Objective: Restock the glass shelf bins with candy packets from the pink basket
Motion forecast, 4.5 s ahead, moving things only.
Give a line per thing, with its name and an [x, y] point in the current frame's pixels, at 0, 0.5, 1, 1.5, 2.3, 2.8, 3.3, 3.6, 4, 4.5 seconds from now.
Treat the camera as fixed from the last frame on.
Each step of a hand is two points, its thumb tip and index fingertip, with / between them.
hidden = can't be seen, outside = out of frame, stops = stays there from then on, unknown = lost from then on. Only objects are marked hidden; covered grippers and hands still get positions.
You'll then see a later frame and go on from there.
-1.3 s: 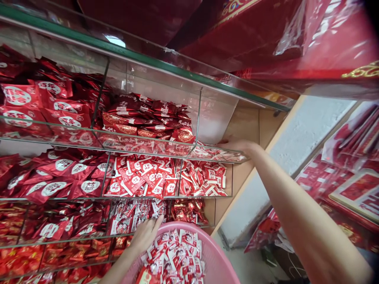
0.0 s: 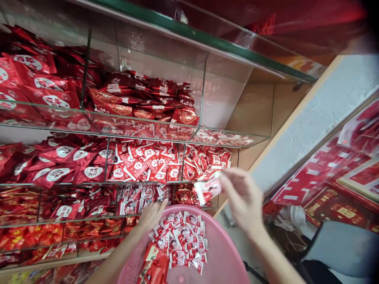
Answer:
pink plastic basket: [184, 252] [179, 253] [179, 253] [180, 256] [180, 259] [180, 258] [178, 252] [182, 245] [184, 245] [184, 242]
small red and white candy packet: [208, 189] [186, 214] [184, 216] [180, 218] hidden hidden hidden hidden hidden hidden
right hand: [236, 170]/[239, 160] [192, 207]/[187, 207] [191, 211]/[183, 209] [184, 222]/[179, 223] unknown

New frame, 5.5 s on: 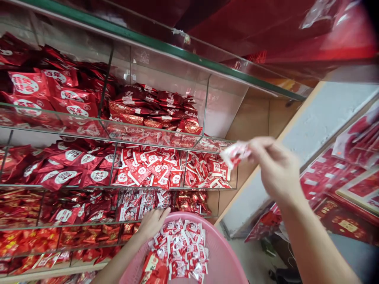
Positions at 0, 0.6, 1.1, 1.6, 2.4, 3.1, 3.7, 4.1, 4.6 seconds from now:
pink plastic basket: [182, 256] [179, 263] [179, 262] [180, 262] [178, 267] [178, 266] [179, 267] [180, 268] [182, 270]
small red and white candy packet: [236, 154] [177, 218] [173, 217] [174, 215] [173, 215] [184, 215] [181, 225] hidden hidden
left hand: [169, 208]/[166, 222] [167, 212]/[169, 217] [166, 214]/[166, 219] [166, 214]/[165, 220] [166, 213]/[165, 219] [169, 213]/[169, 214] stops
right hand: [249, 148]/[246, 150] [185, 211]/[185, 218] [178, 211]/[177, 215] [182, 207]/[181, 213] [177, 206]/[178, 211] [187, 203]/[189, 211] [188, 219]/[181, 218] [183, 228]/[179, 223] [175, 249]/[173, 240]

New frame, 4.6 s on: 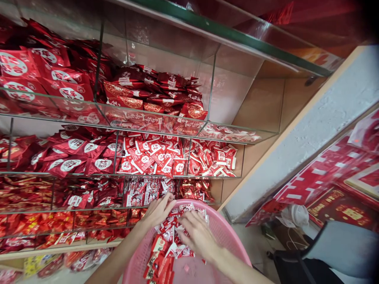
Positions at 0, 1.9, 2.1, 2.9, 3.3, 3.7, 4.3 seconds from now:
pink plastic basket: [187, 249] [189, 237] [192, 232] [194, 223] [193, 226] stops
right hand: [179, 231]/[177, 224] [197, 234]/[199, 237] [234, 97]/[235, 109] [202, 121]/[205, 126] [204, 118]/[208, 121] [206, 113]/[211, 111] [206, 112]/[209, 111]

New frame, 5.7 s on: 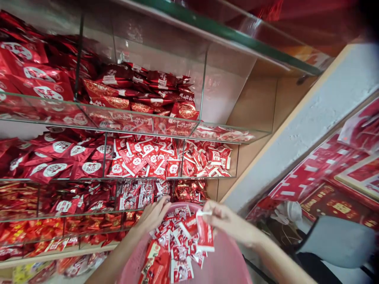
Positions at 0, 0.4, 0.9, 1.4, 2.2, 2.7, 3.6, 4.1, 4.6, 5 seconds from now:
pink plastic basket: [185, 252] [182, 261] [184, 267] [185, 269] [185, 271] [185, 269] [184, 267] [184, 267] [184, 270] [185, 270]
pair of red and white candy packets: [199, 230] [181, 266] [192, 269] [190, 269] [197, 275] [194, 270] [188, 273] [188, 279] [190, 276] [191, 277]
right hand: [203, 218]/[206, 221] [192, 265]/[188, 270] [204, 262]/[195, 259] [203, 259]/[199, 268] outside/[208, 265] [211, 257]/[206, 261] [201, 276]/[201, 270] outside/[194, 273] outside/[201, 269] outside/[207, 272]

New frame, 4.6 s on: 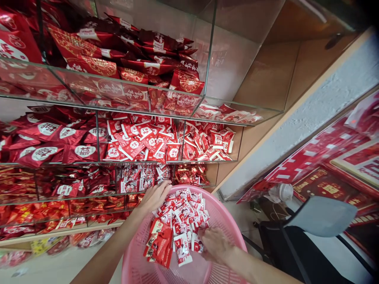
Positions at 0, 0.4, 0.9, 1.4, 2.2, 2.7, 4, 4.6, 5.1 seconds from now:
pink plastic basket: [185, 243] [186, 243] [187, 244] [187, 245] [186, 245] [186, 246] [185, 240] [186, 222] [187, 214]
pair of red and white candy packets: [190, 247] [191, 248] [190, 248] [190, 245] hidden hidden [184, 241] hidden hidden

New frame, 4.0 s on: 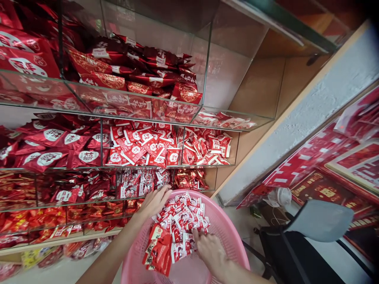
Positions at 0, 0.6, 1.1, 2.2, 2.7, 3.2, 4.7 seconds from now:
pink plastic basket: [185, 245] [186, 227] [187, 219] [184, 240] [185, 247] [185, 247] [187, 214]
handful of red and white candy packets: hidden hidden hidden [194, 217] [187, 239] [184, 242] hidden
right hand: [203, 242]/[194, 232] [237, 96]/[234, 104] [187, 106]/[193, 107] [190, 210]/[186, 211] [190, 254]/[192, 243] [187, 250]/[183, 237] [179, 99]/[185, 101]

